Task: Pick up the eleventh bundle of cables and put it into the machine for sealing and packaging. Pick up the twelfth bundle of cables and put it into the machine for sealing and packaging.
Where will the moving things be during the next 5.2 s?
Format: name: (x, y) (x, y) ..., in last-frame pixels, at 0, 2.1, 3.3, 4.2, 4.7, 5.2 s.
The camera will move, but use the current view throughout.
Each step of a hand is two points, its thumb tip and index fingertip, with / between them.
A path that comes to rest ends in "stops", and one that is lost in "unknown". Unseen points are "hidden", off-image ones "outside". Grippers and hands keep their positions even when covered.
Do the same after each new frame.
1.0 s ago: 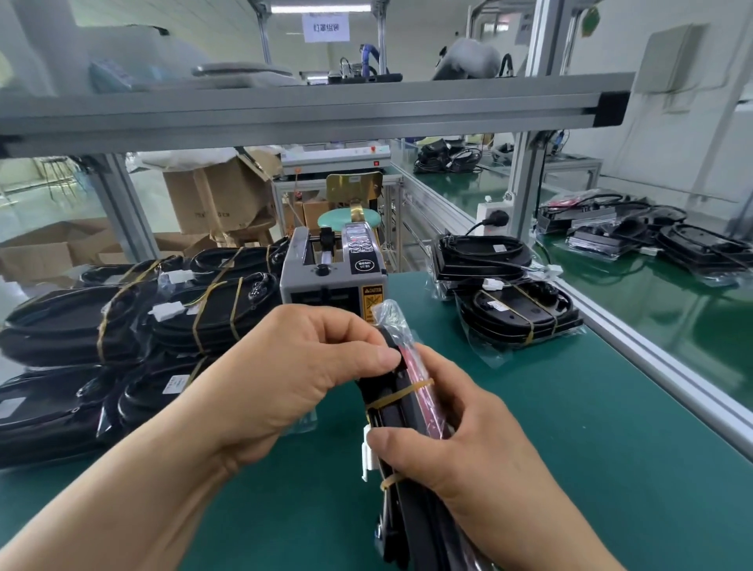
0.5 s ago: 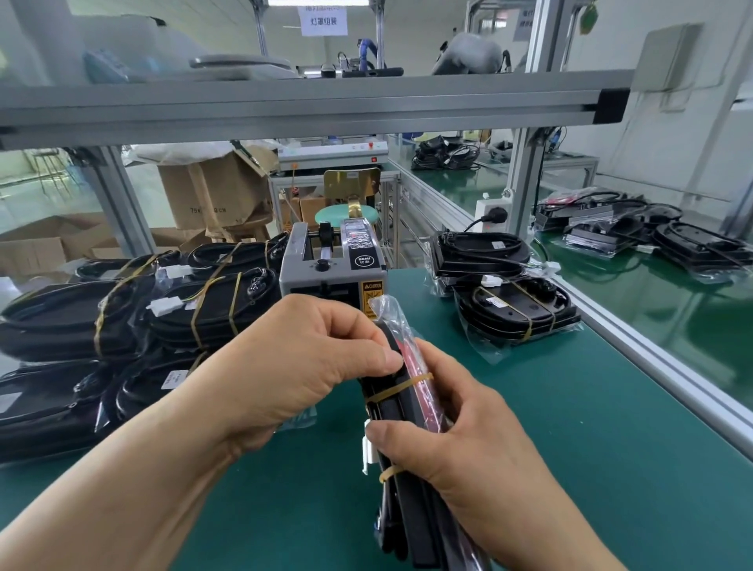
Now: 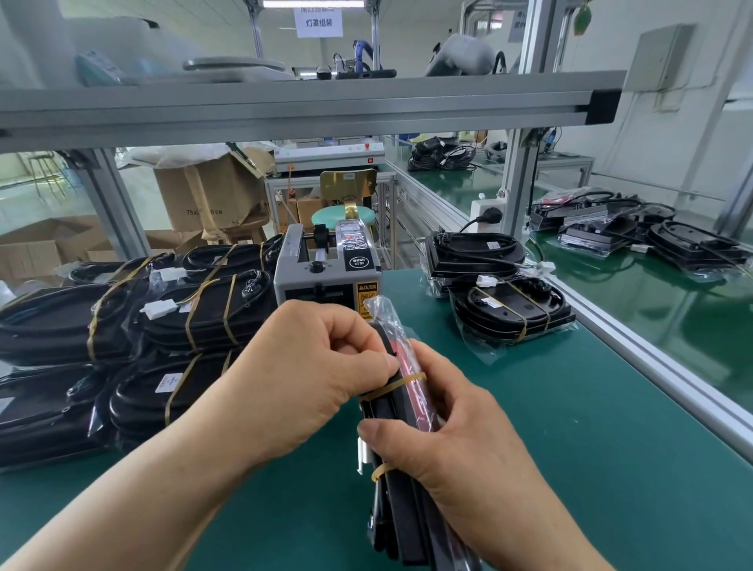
black bagged cable bundle with rubber bands: (408, 438) hidden (222, 313) stops
black bagged cable bundle with rubber bands: (512, 306) (512, 306) (512, 306) (505, 325) (455, 347) (427, 371)

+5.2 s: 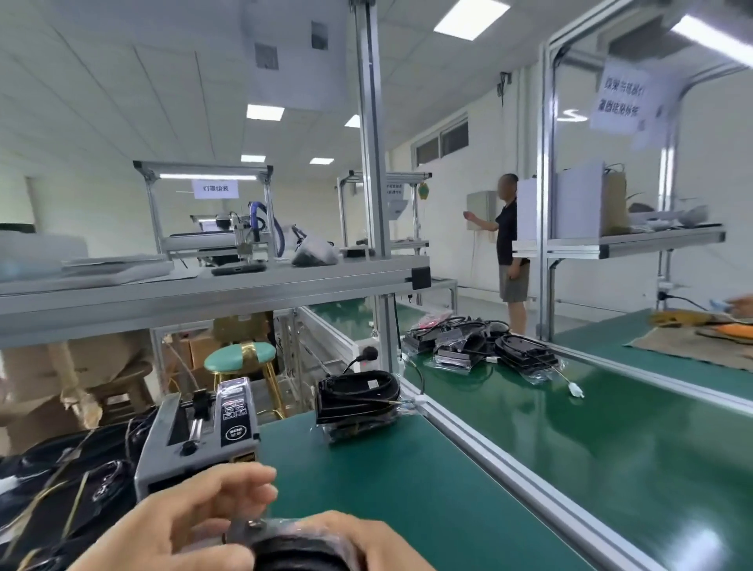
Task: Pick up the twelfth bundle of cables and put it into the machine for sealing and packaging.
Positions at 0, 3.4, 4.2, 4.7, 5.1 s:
black bagged cable bundle with rubber bands: (294, 551) (331, 560) (324, 569) outside outside
left hand: outside/(275, 531) (184, 518)/(187, 525) (197, 499)/(194, 497) (188, 510)/(180, 541) unknown
right hand: (295, 549)/(271, 521) outside/(297, 511) outside/(289, 535) unknown

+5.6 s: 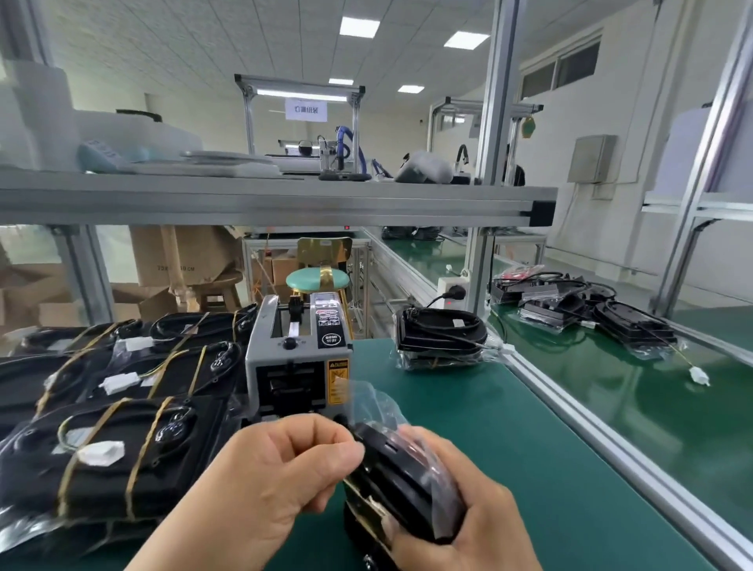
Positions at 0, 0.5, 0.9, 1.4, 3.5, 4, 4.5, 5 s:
black bagged cable bundle with rubber bands: (398, 489) (391, 507) (390, 512) (385, 509) (430, 514) (421, 520) (431, 524) (425, 525)
left hand: (359, 467)/(353, 476) (382, 440)/(371, 458) (381, 463)/(373, 457) (368, 454)/(345, 424) (389, 500)/(391, 504) (418, 501)/(412, 515) (420, 490)/(416, 498) (439, 495)/(435, 513)

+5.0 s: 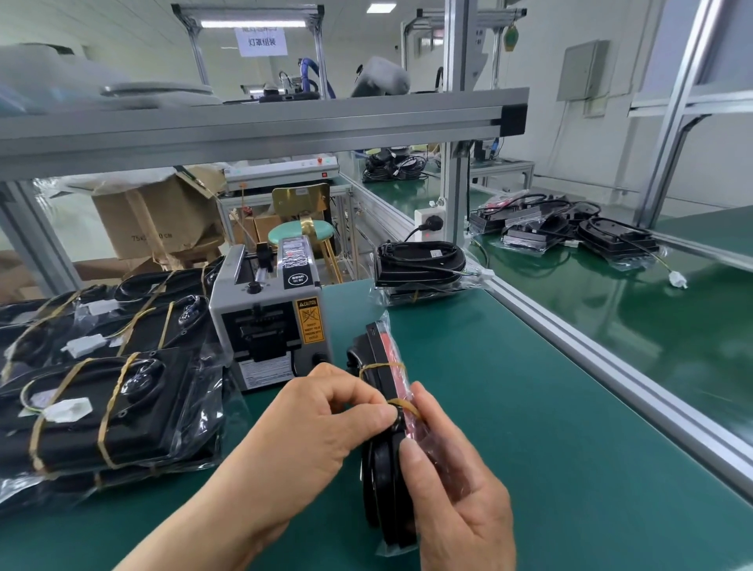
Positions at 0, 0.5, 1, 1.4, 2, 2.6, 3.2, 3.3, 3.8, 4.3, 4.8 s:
black bagged cable bundle with rubber bands: (388, 436) (388, 435) (384, 435) (390, 429) (390, 425) (370, 421) (357, 438) stops
left hand: (400, 407)/(397, 424) (395, 404)/(385, 419) (393, 413)/(373, 383) (404, 411)/(378, 373) (389, 408)/(367, 389) (269, 325)/(270, 331) (287, 348)/(279, 363) (307, 356)/(300, 366) (307, 357)/(304, 368) (308, 358)/(309, 367) (308, 356)/(300, 347)
right hand: (392, 462)/(411, 392) (392, 462)/(412, 392) (391, 468)/(408, 394) (388, 471)/(411, 395) (348, 370)/(352, 365) (316, 372)/(325, 352) (293, 422)/(299, 393) (293, 425)/(295, 390) (288, 424)/(295, 389) (291, 423)/(294, 381) (290, 423)/(294, 379)

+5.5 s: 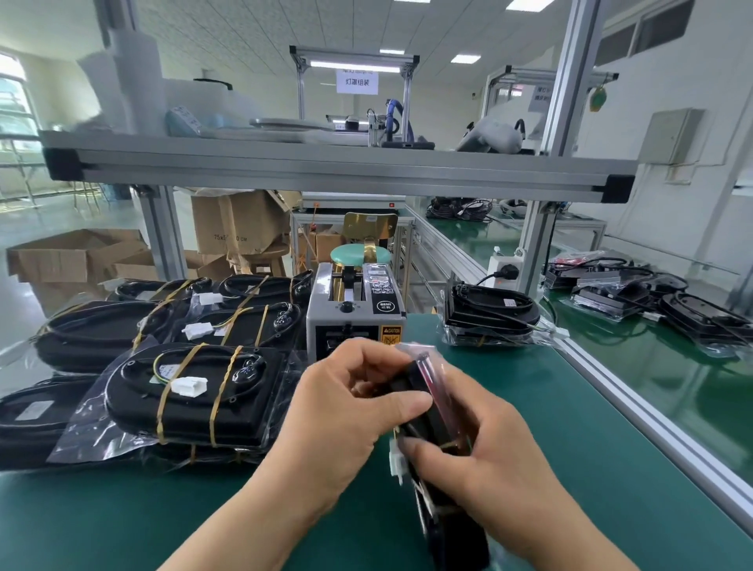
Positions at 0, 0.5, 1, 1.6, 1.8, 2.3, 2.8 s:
black bagged cable bundle with rubber bands: (438, 453) (465, 404) (456, 409) (446, 416) stops
left hand: (434, 413)/(413, 364) (343, 350)/(349, 353) (348, 344)/(343, 345) (448, 377)/(442, 387) (446, 382)/(443, 393) (444, 385)/(436, 396) (442, 373)/(402, 350)
right hand: (401, 448)/(396, 355) (433, 428)/(468, 361) (460, 415)/(472, 371) (500, 378)/(448, 366) (500, 382)/(450, 365) (498, 383)/(448, 365) (497, 386)/(454, 374)

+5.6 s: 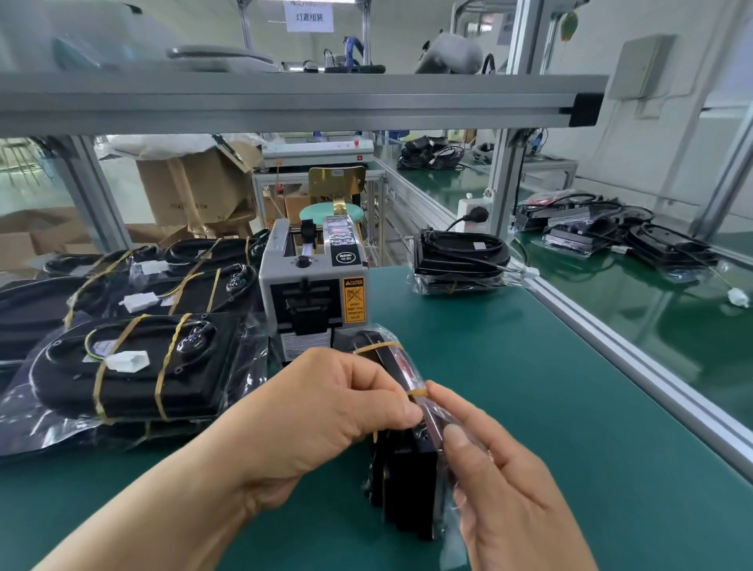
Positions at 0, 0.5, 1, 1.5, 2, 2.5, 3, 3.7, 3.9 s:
black bagged cable bundle with rubber bands: (402, 436) (402, 436) (408, 436) (407, 436) (404, 437) (406, 429) (415, 421) (442, 398) (421, 413)
left hand: (432, 416)/(417, 431) (439, 418)/(419, 424) (436, 415)/(426, 419) (435, 424)/(415, 425) (416, 403)/(400, 366) (436, 464)/(395, 374) (295, 307)/(300, 313) (325, 287)/(320, 295) (368, 354)/(349, 371)
right hand: (444, 443)/(398, 402) (427, 437)/(414, 383) (437, 444)/(416, 384) (434, 448)/(416, 384) (439, 438)/(412, 391) (411, 362)/(408, 348) (385, 395)/(402, 403) (396, 379)/(387, 322) (375, 417)/(366, 327)

